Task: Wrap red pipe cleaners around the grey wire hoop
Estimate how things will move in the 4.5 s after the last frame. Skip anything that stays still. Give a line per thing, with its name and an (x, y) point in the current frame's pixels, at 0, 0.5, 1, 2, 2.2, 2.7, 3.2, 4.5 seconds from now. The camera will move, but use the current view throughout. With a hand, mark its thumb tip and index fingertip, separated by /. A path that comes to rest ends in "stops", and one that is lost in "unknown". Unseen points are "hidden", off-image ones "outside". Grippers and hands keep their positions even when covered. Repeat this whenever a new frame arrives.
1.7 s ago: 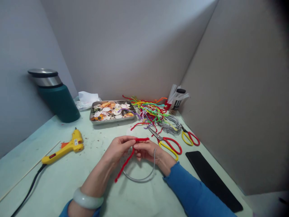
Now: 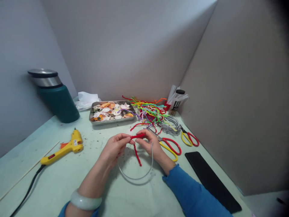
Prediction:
red pipe cleaner: (135, 140) (135, 142) (133, 139) (133, 136) (132, 135) (132, 136) (133, 137) (130, 142)
left hand: (133, 138)/(131, 139) (132, 136)/(135, 145) (133, 138)/(132, 142) (134, 138)/(133, 138) (134, 139)/(132, 139) (135, 139)/(132, 137) (135, 139)/(132, 139) (135, 140)/(131, 144)

